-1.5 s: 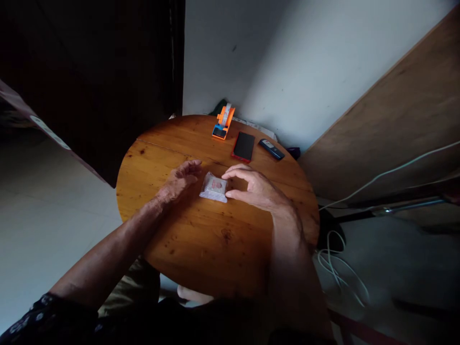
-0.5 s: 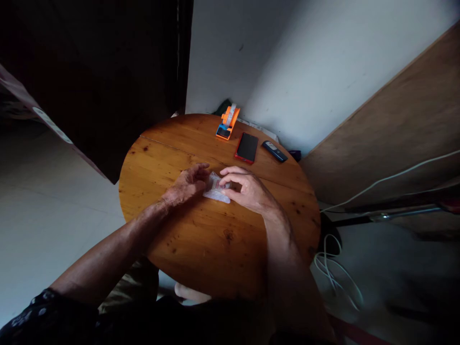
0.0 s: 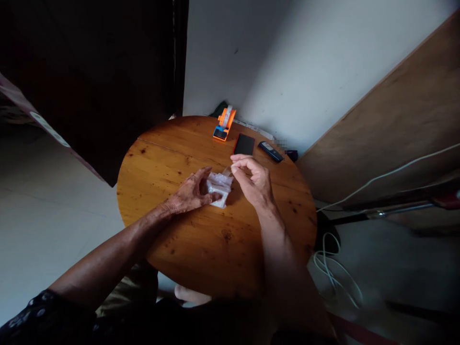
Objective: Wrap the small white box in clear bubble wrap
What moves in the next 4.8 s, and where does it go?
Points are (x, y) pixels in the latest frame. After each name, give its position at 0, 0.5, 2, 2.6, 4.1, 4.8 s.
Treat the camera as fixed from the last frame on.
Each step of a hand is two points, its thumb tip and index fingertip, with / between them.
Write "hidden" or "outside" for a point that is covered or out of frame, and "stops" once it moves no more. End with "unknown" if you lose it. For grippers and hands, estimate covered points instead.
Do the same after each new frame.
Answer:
left hand: (221, 197)/(213, 168) (218, 186)/(220, 183) (199, 162)/(210, 169) (206, 179)/(204, 175) (202, 186)/(200, 192) (214, 231)/(216, 184)
right hand: (234, 167)/(232, 170) (244, 158)/(241, 160) (243, 176)/(239, 167) (245, 173)/(240, 169) (228, 214)/(230, 216) (214, 208)/(213, 193)

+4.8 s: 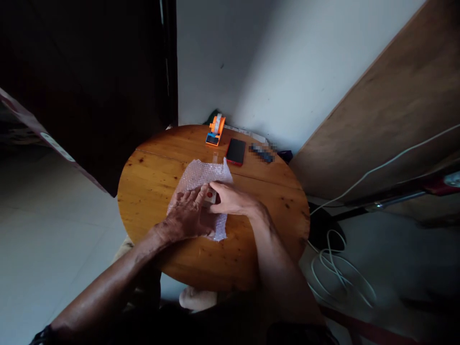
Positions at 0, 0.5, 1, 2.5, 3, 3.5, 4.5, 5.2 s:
small white box with red logo: (212, 196) (257, 179) (264, 189) (264, 189) (264, 189) (264, 189) hidden (201, 197)
left hand: (210, 230)/(209, 185) (214, 235)/(217, 197) (210, 233)/(219, 204) unknown
right hand: (208, 207)/(207, 194) (252, 187)/(254, 176) (223, 199)/(217, 188) (312, 265)/(302, 259) (292, 280)/(280, 285) unknown

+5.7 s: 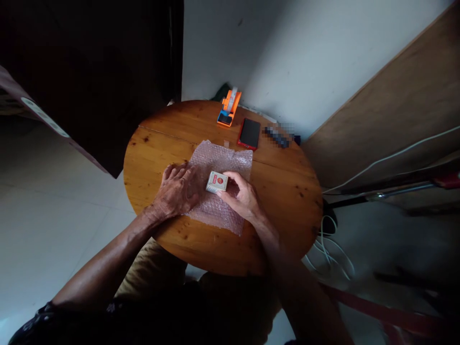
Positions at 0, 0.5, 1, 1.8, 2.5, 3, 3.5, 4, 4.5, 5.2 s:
clear bubble wrap sheet: (217, 186) (217, 186) (222, 176) (224, 173) (220, 167) (217, 167) (212, 167) (209, 167) (217, 164) (221, 163)
left hand: (196, 194)/(197, 169) (182, 219)/(194, 201) (203, 187)/(203, 189) (229, 180)/(212, 176) (221, 177)/(210, 177) (218, 175)/(211, 172) (190, 173)/(184, 167) (197, 178)/(190, 178) (208, 174)/(204, 176) (218, 184)/(218, 187)
right hand: (219, 192)/(220, 177) (221, 194)/(220, 171) (242, 184)/(235, 166) (238, 182)/(238, 176) (220, 188)/(215, 189) (218, 188)/(214, 185) (213, 189)/(210, 181) (213, 187)/(209, 184) (214, 188)/(210, 185) (227, 186)/(220, 179)

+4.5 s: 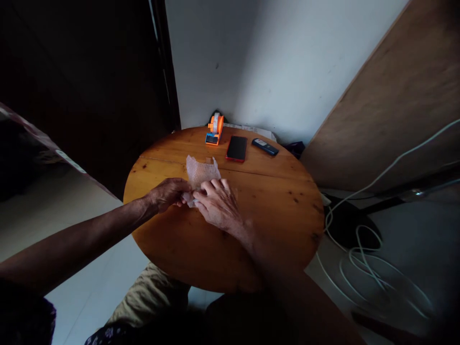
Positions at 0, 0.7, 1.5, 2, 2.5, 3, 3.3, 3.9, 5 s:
clear bubble wrap sheet: (202, 179) (206, 177) (215, 187) (216, 187) (216, 188) (216, 185) (212, 184) (205, 179) (204, 182)
left hand: (191, 189)/(188, 190) (202, 197)/(204, 200) (203, 197)/(210, 194) (203, 199)/(212, 200) (204, 199)/(214, 199) (205, 199)/(213, 201) (206, 200)/(217, 198) (205, 200)/(211, 184) (209, 198)/(209, 182)
right hand: (198, 201)/(196, 198) (210, 198)/(204, 192) (221, 190)/(219, 189) (222, 194)/(226, 199) (225, 193)/(227, 196) (227, 193)/(227, 191) (214, 185)/(220, 173) (208, 184)/(226, 164) (210, 195)/(209, 167)

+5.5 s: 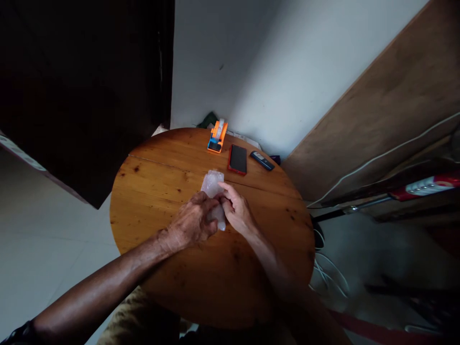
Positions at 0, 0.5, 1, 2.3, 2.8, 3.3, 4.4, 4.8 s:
clear bubble wrap sheet: (214, 196) (214, 197) (215, 195) (215, 220) (215, 217) (217, 212) (214, 216) (213, 216)
left hand: (213, 221)/(220, 206) (213, 222)/(221, 208) (213, 222)/(222, 207) (210, 220)/(214, 204) (207, 220)/(213, 205) (222, 222)/(220, 200) (221, 213)/(217, 197) (219, 208)/(215, 196)
right hand: (222, 200)/(216, 181) (227, 193)/(228, 184) (214, 190)/(217, 189) (223, 225)/(219, 218) (221, 218)/(218, 212) (223, 207)/(219, 209) (217, 217)/(216, 208) (220, 211)/(214, 210)

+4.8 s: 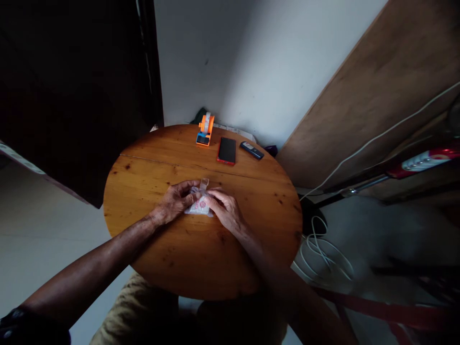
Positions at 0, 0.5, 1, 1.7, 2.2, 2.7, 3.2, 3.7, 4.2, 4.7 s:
left hand: (203, 194)/(202, 185) (203, 196)/(202, 182) (203, 195)/(201, 181) (201, 193)/(200, 182) (200, 191)/(200, 182) (200, 194)/(201, 188) (200, 193)/(200, 191) (199, 192)/(199, 190) stops
right hand: (205, 198)/(201, 197) (204, 189)/(203, 192) (205, 183)/(202, 189) (206, 189)/(202, 192) (206, 194)/(200, 198) (208, 199)/(198, 203) (209, 197)/(200, 197) (205, 206)/(197, 187) (205, 205)/(198, 187) (205, 197)/(201, 197)

